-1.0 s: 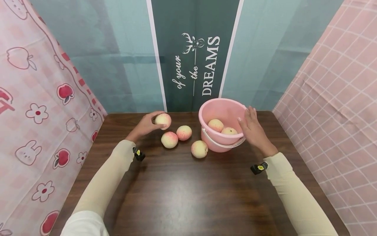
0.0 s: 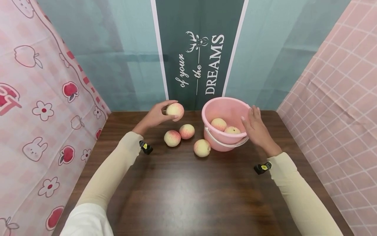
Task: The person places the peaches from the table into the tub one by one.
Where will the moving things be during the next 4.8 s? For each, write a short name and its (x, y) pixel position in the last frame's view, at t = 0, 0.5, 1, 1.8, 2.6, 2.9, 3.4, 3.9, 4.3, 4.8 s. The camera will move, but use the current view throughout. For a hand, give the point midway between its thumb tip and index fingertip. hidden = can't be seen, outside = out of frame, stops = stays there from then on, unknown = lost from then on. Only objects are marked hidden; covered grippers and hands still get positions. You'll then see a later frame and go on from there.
pale yellow peach with pink blush: (175, 111) (180, 110) (186, 110) (192, 109) (202, 107) (207, 107) (214, 108) (220, 109) (222, 113) (225, 117)
left hand: (181, 109) (187, 108) (192, 107) (200, 106) (209, 105) (215, 105) (223, 106) (228, 107) (230, 110) (232, 115)

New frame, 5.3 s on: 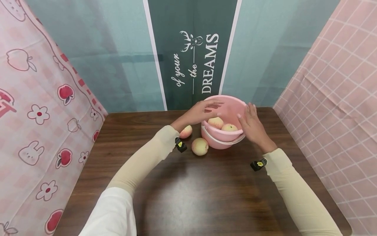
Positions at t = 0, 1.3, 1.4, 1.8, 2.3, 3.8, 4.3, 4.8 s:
left hand: (226, 108) (208, 112) (206, 113) (200, 117) (190, 122) (185, 134) (183, 136) (182, 137)

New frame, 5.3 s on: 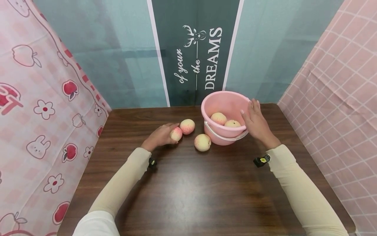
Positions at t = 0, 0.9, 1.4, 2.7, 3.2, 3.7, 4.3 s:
yellow peach with red blush: (176, 134) (177, 119) (182, 114) (198, 108) (202, 107) (207, 107) (214, 110)
left hand: (181, 133) (184, 117) (190, 112) (207, 106) (211, 105) (216, 106) (224, 108)

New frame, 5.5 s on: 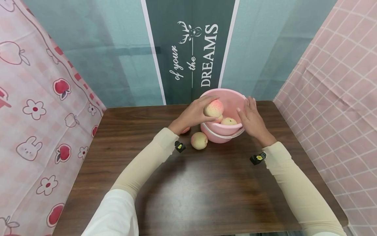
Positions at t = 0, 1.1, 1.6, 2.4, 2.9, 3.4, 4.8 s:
left hand: (223, 108) (220, 108) (212, 109) (202, 110) (194, 112) (191, 113) (189, 119)

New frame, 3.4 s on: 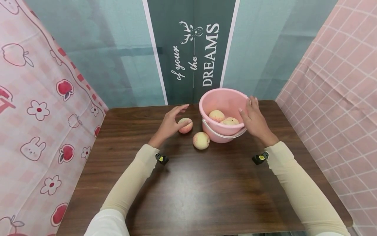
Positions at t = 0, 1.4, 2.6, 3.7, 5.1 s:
left hand: (193, 113) (190, 119) (190, 123) (191, 124) (187, 119)

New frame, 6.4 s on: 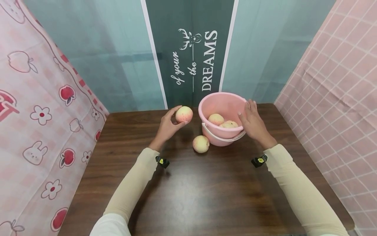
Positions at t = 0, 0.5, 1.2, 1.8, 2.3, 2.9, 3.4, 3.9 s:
yellow and pink peach: (184, 115) (186, 113) (190, 113) (193, 112) (199, 110) (206, 112) (207, 112) (212, 115)
left hand: (188, 114) (190, 112) (194, 112) (197, 111) (203, 110) (210, 111) stops

